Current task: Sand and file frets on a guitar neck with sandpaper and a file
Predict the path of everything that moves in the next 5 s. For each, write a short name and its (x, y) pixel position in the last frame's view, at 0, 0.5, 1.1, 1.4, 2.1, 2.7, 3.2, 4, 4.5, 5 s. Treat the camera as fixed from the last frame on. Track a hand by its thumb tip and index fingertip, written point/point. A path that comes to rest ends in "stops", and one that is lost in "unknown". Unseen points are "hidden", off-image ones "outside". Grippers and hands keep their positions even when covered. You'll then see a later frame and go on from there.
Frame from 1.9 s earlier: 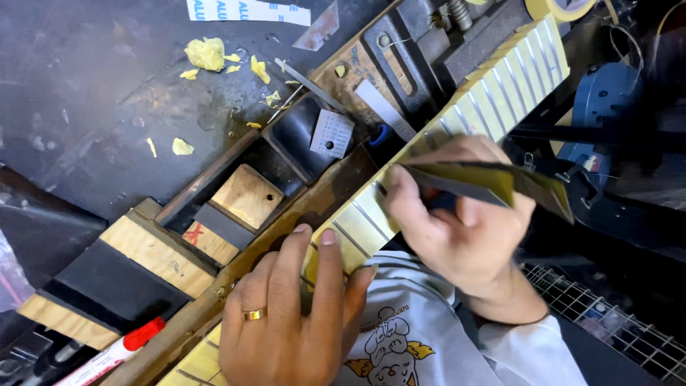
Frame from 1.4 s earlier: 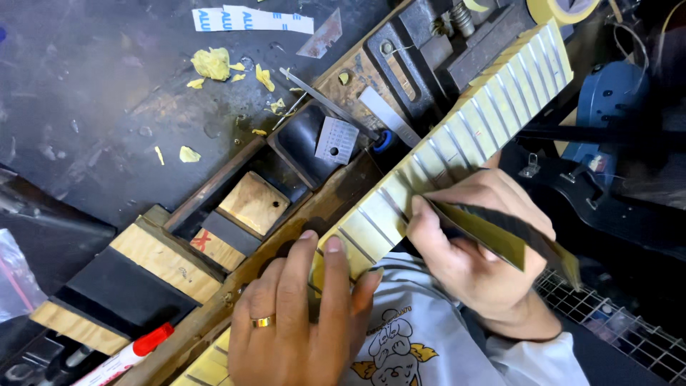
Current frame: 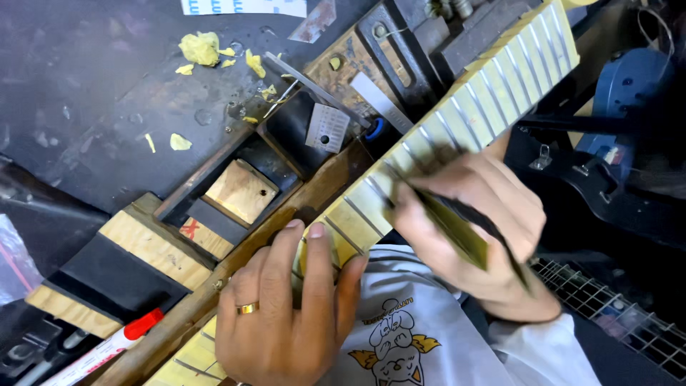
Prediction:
folded black and yellow sandpaper: (463, 228) (457, 300) (477, 280) (469, 255) (483, 247) (439, 214) (459, 217) (367, 165) (448, 253) (520, 247)
left hand: (364, 261)/(319, 228) (356, 263)/(319, 227) (357, 262)/(318, 227) (357, 264)/(316, 230) (358, 252)/(316, 224) (358, 246)/(315, 220) (360, 245)/(318, 219) (361, 244)/(317, 218) (361, 242)/(318, 217) (362, 238)/(319, 216)
right hand: (399, 181)/(413, 194) (416, 223)/(434, 225) (408, 208)/(421, 206) (395, 208)/(408, 200) (416, 193)/(426, 201) (387, 188)/(397, 191) (400, 194)/(413, 187) (400, 150)/(396, 162) (405, 215)/(425, 202) (443, 228)/(459, 215)

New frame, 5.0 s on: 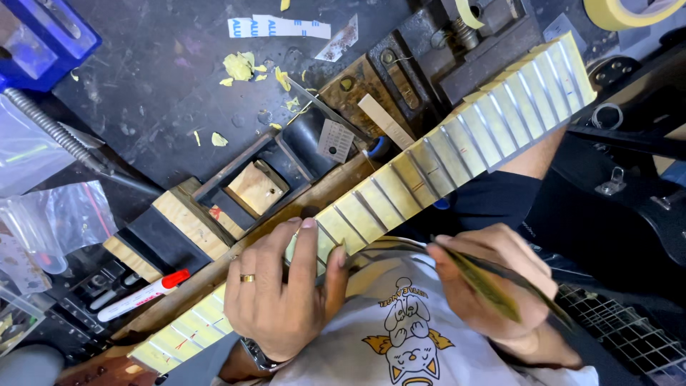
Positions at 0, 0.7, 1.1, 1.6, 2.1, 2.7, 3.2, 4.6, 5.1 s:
folded black and yellow sandpaper: (495, 283) (484, 275) (479, 269) (461, 266) (401, 280) (341, 218) (459, 271) (580, 287) (582, 288)
left hand: (341, 250)/(311, 224) (336, 250)/(308, 225) (338, 250)/(307, 224) (337, 252)/(309, 224) (338, 252)/(310, 225) (334, 254)/(306, 224) (338, 255)/(309, 225) (384, 236)/(380, 206) (407, 269)/(392, 233)
right hand: (426, 251)/(444, 242) (408, 231)/(420, 216) (403, 232)/(416, 222) (393, 230)/(397, 250) (394, 225)/(397, 212) (378, 184)/(368, 184) (420, 265)/(440, 266) (501, 273)/(503, 267) (503, 274)/(505, 268)

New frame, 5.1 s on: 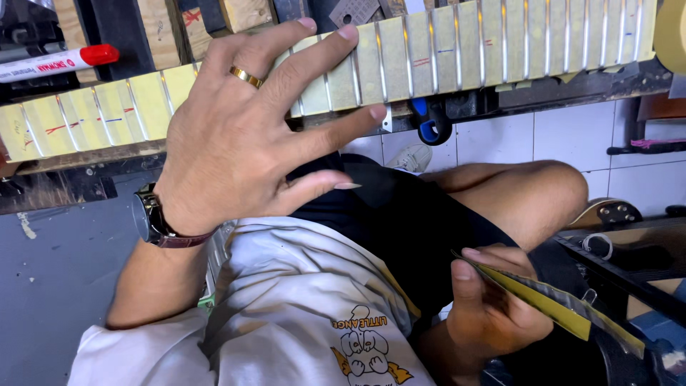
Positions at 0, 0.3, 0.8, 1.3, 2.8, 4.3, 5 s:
folded black and yellow sandpaper: (547, 303) (542, 300) (538, 293) (545, 289) (667, 223) hidden hidden
file with blue and black handle: (420, 107) (420, 107) (420, 107) (420, 107) (420, 107) (599, 282) (445, 184)
left hand: (366, 175)/(374, 108) (360, 143)/(376, 59) (354, 146)/(393, 91) (369, 136)/(404, 63) (331, 60)/(436, 66) (374, 57)/(438, 61) (401, 67)/(434, 76)
right hand: (463, 256)/(467, 256) (462, 255)/(465, 254) (461, 254)/(462, 252) (464, 251)/(468, 250) (575, 187)/(569, 190) (564, 360)/(590, 317) (443, 264)/(474, 212)

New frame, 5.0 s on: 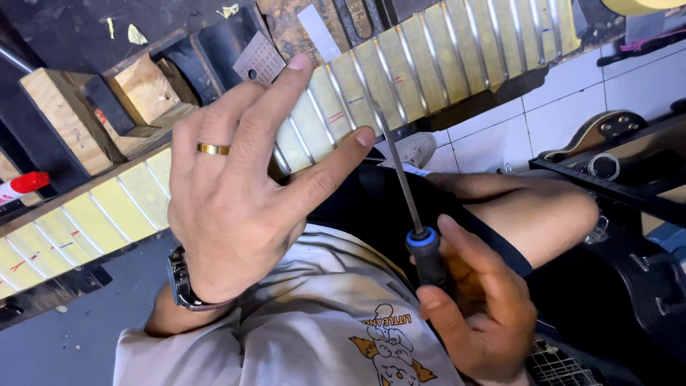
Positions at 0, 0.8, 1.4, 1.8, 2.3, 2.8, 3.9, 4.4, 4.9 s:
file with blue and black handle: (412, 209) (404, 195) (409, 192) (399, 171) (415, 179) (391, 149) (411, 208) (397, 172) (405, 198)
left hand: (331, 118)/(364, 125) (351, 122)/(375, 120) (361, 118)/(373, 116) (355, 119)/(374, 114) (354, 120)/(375, 116) (349, 117)/(376, 113) (356, 123)/(375, 116) (344, 121)/(375, 110) (346, 123)/(373, 116)
right hand: (428, 287)/(450, 223) (417, 269)/(423, 223) (427, 266)/(430, 216) (415, 244)/(421, 195) (426, 255)/(445, 191) (413, 229)/(414, 172) (427, 282)/(431, 238) (415, 248)/(415, 199) (425, 273)/(425, 227)

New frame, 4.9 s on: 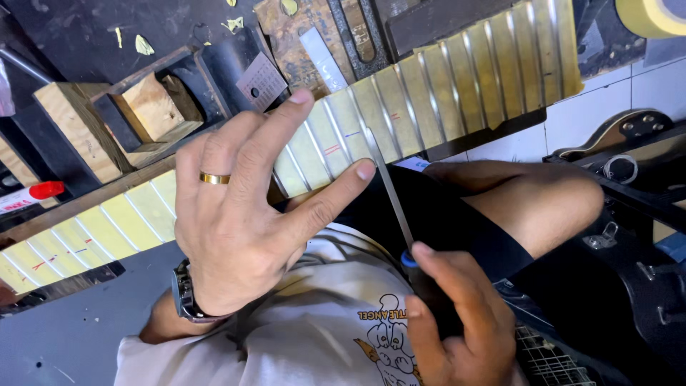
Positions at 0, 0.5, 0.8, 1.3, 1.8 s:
file with blue and black handle: (402, 223) (404, 205) (386, 186) (406, 203) (403, 208)
right hand: (417, 295)/(421, 250) (419, 281)/(422, 229) (394, 262)/(397, 215) (418, 274)/(427, 228) (415, 273)/(423, 232)

